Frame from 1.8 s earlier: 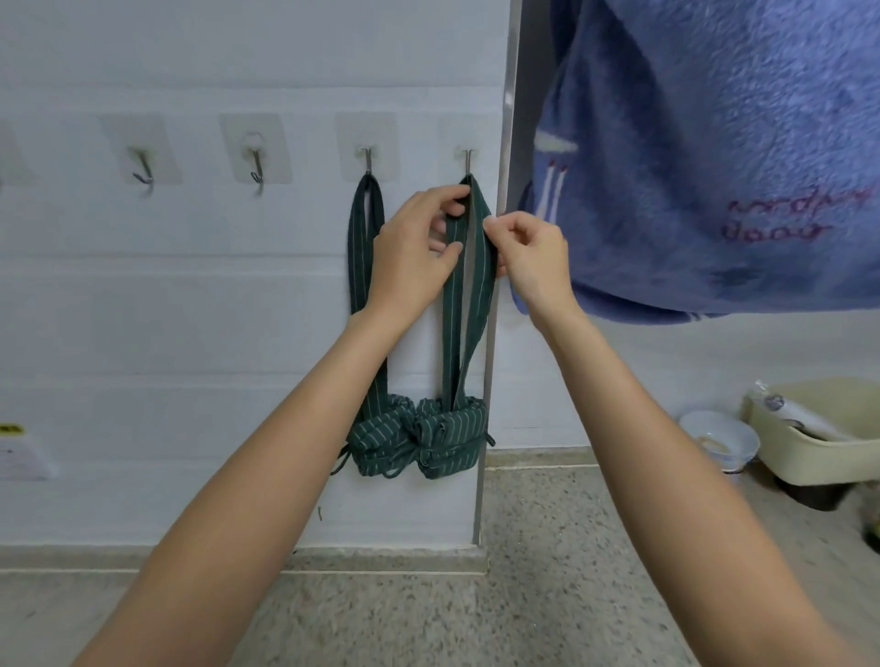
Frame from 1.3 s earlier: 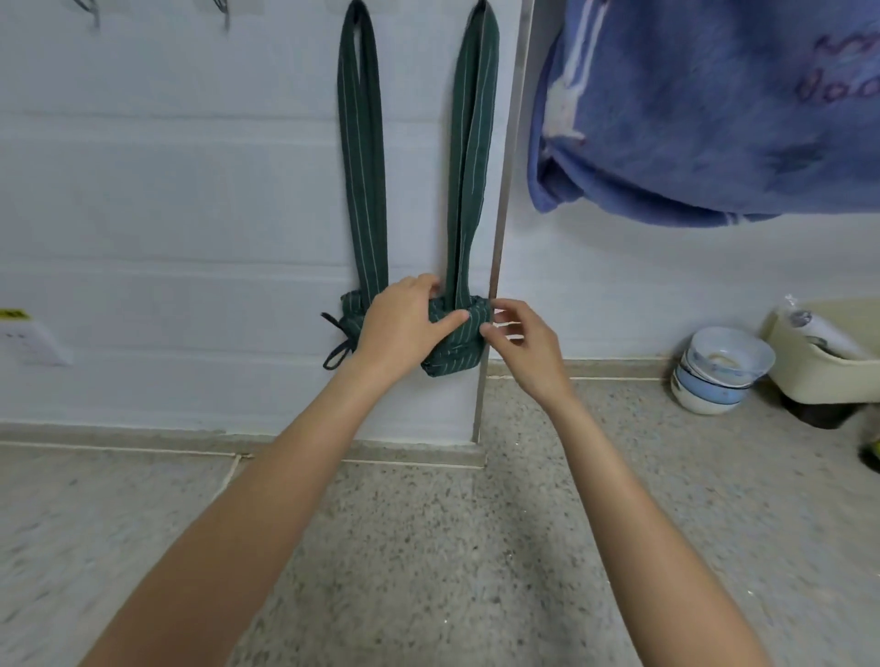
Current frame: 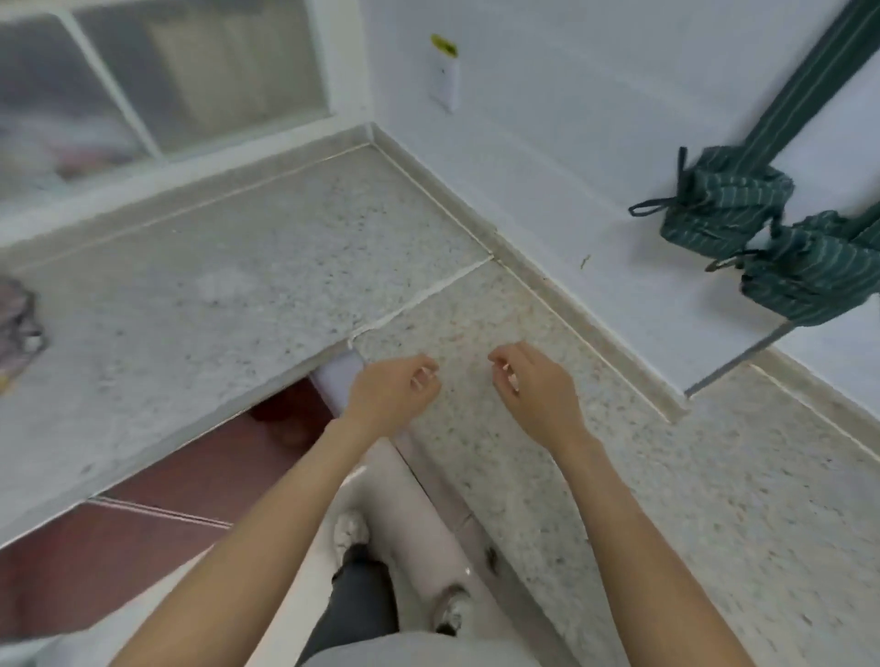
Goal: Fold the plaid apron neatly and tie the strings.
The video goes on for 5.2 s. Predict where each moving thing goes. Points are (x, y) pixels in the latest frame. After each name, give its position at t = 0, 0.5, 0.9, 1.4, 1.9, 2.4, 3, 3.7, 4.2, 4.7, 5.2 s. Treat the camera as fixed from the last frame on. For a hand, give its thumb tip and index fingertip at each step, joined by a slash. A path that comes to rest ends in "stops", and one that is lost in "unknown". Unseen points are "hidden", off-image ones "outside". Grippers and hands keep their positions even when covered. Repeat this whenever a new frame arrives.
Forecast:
brown and white plaid apron: (16, 327) (16, 327) (16, 327) outside (65, 356) (206, 338) (305, 341) (282, 386) (282, 404) (200, 349) (201, 307)
left hand: (437, 375)/(439, 366) (95, 475)/(108, 461) outside outside outside (54, 273)/(64, 267) (185, 323)/(172, 288) (242, 338)/(235, 320) (165, 400)/(159, 389) (64, 271)/(56, 273) (19, 234)/(28, 229)
right hand: (499, 362)/(493, 362) (222, 408)/(228, 400) outside outside outside (113, 261)/(94, 251) (251, 275)/(230, 267) (234, 310)/(207, 302) (212, 346)/(224, 346) (174, 214)/(200, 215) (190, 160)/(193, 162)

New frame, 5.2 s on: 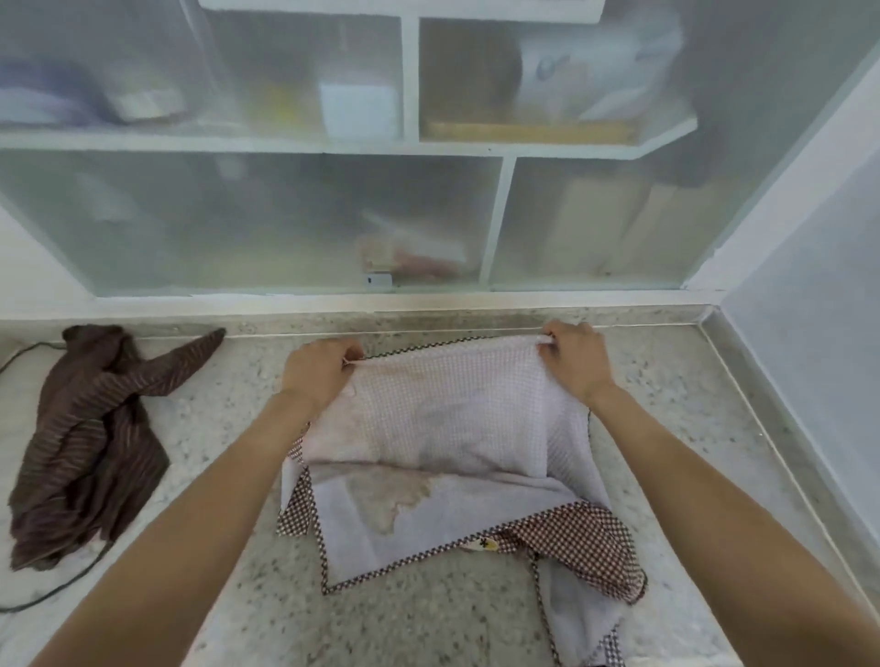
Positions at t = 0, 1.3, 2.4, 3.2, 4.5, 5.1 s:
brown and white plaid apron: (447, 461) (438, 424) (453, 499) (423, 538) (466, 428) (477, 432)
left hand: (351, 359)/(360, 352) (402, 369)/(390, 352) (378, 574)/(375, 556) (494, 569)/(506, 551) (638, 445)/(646, 420) (604, 500)/(612, 481)
right hand: (548, 343)/(545, 340) (487, 368)/(494, 351) (547, 614)/(543, 596) (622, 590)/(621, 572) (653, 515)/(663, 510) (642, 555)/(654, 562)

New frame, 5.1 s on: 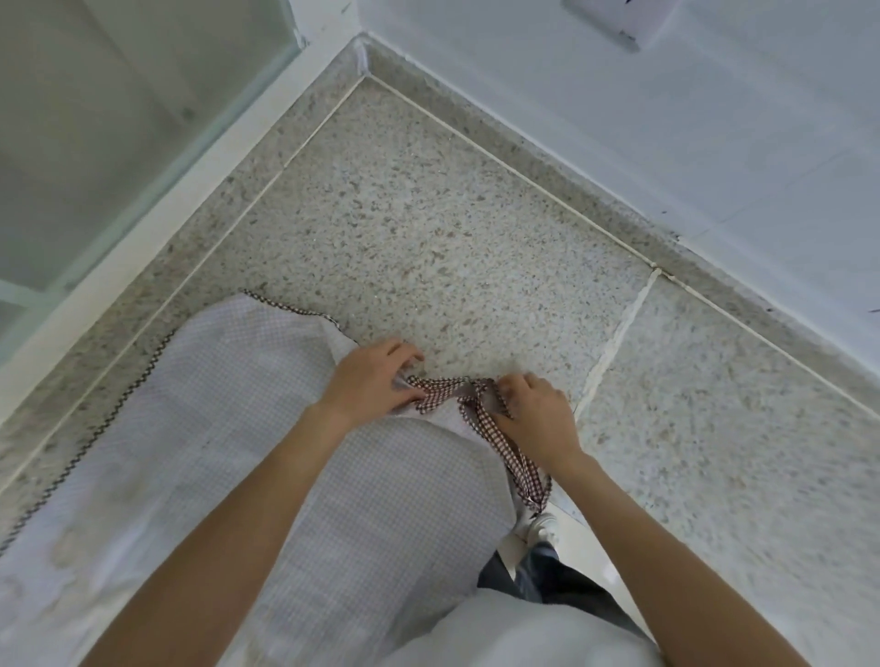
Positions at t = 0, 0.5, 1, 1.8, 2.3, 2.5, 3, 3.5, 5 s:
brown and white plaid apron: (254, 474) (322, 461) (327, 459) (279, 471) (277, 461) (263, 463) (273, 472) (286, 490) (327, 589)
left hand: (426, 390)/(420, 359) (406, 274)/(407, 272) (419, 315)/(413, 286) (217, 286)/(210, 293) (214, 269)/(219, 248) (206, 270)/(211, 253) (201, 287)/(204, 280) (224, 414)/(165, 389) (431, 636)/(421, 616)
right hand: (487, 399)/(500, 387) (512, 266)/(510, 256) (478, 361)/(486, 310) (329, 305)/(333, 286) (250, 263)/(250, 244) (218, 251)/(219, 256) (275, 205)/(267, 190) (267, 396)/(244, 347) (507, 515)/(505, 502)

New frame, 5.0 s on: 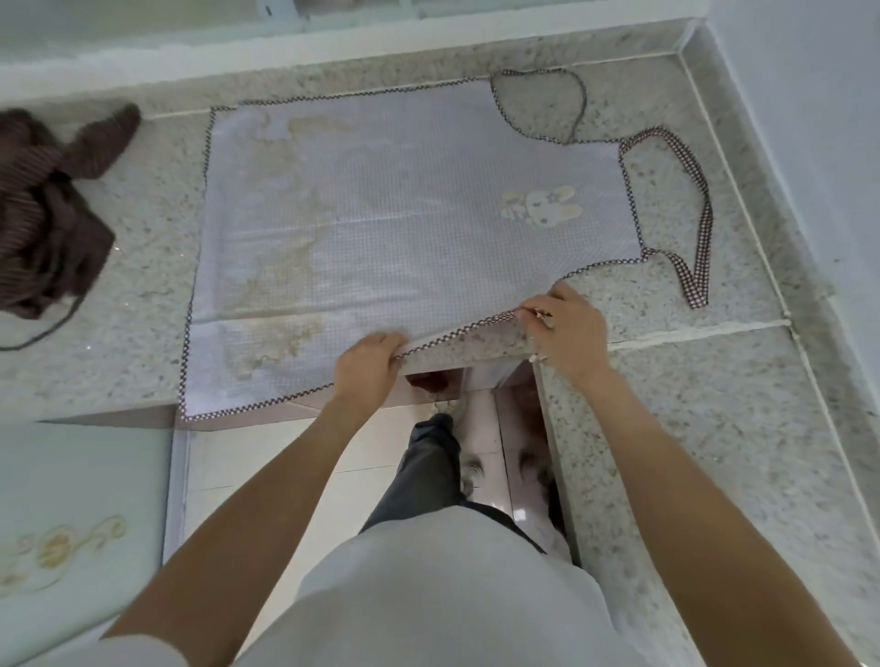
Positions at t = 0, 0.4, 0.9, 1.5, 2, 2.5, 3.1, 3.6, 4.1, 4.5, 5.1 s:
brown and white plaid apron: (392, 234) (377, 214) (390, 158) (396, 166) (386, 148) (393, 166) (377, 169) (372, 173) (352, 163) (341, 161) (392, 181)
left hand: (397, 353)/(401, 341) (249, 306)/(256, 304) (238, 111)/(243, 116) (288, 94)/(287, 103) (311, 113)/(315, 101) (267, 214)/(257, 197) (214, 261)/(211, 240) (216, 264)/(215, 257) (219, 271)/(215, 260) (212, 229)/(205, 211) (401, 198)/(395, 171)
right hand: (520, 307)/(523, 309) (527, 241)/(527, 252) (509, 72)/(515, 76) (482, 75)/(491, 82) (451, 90)/(462, 79) (370, 217)/(378, 192) (336, 235)/(338, 216) (306, 180)/(286, 171) (245, 139)/(252, 143) (247, 128)/(236, 119) (516, 210)/(517, 207)

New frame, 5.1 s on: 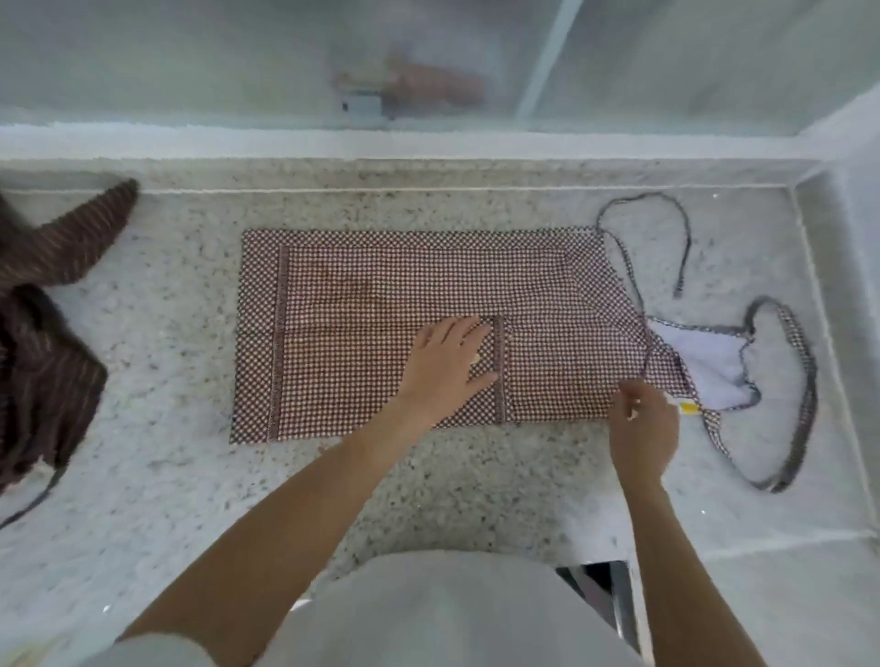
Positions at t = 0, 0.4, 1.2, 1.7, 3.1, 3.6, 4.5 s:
brown and white plaid apron: (474, 330) (482, 329) (522, 321) (531, 323) (530, 330) (507, 342) (472, 320)
left hand: (495, 373)/(484, 325) (542, 387)/(529, 329) (663, 346)/(667, 332) (678, 321)/(659, 318) (530, 409)/(502, 382) (379, 431)/(376, 422) (324, 296)/(320, 294)
right hand: (622, 394)/(622, 387) (633, 388)/(646, 396) (687, 417)/(716, 395) (762, 335)/(760, 335) (565, 422)/(561, 407) (516, 421)/(516, 412) (504, 264)/(501, 260)

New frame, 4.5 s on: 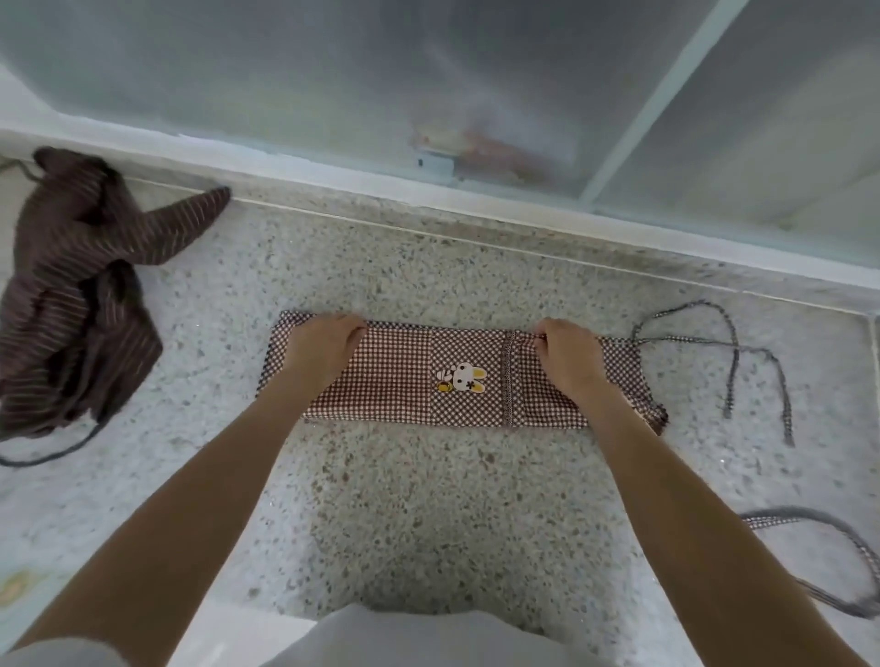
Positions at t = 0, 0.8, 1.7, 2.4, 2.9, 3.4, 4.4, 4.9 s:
brown and white plaid apron: (495, 378) (503, 381) (516, 392) (515, 384) (505, 377) (504, 380) (500, 386) (499, 387)
left hand: (361, 324)/(359, 321) (447, 361)/(454, 346) (500, 417)/(518, 390) (575, 426)/(567, 379) (601, 437)/(602, 385) (590, 418)/(588, 386) (282, 362)/(246, 343) (271, 374)/(243, 359)
right hand: (539, 331)/(537, 326) (580, 374)/(586, 357) (782, 479)/(789, 474) (751, 417)/(764, 389) (739, 436)/(744, 409) (715, 433)/(726, 413) (448, 432)/(453, 406) (457, 445)/(457, 422)

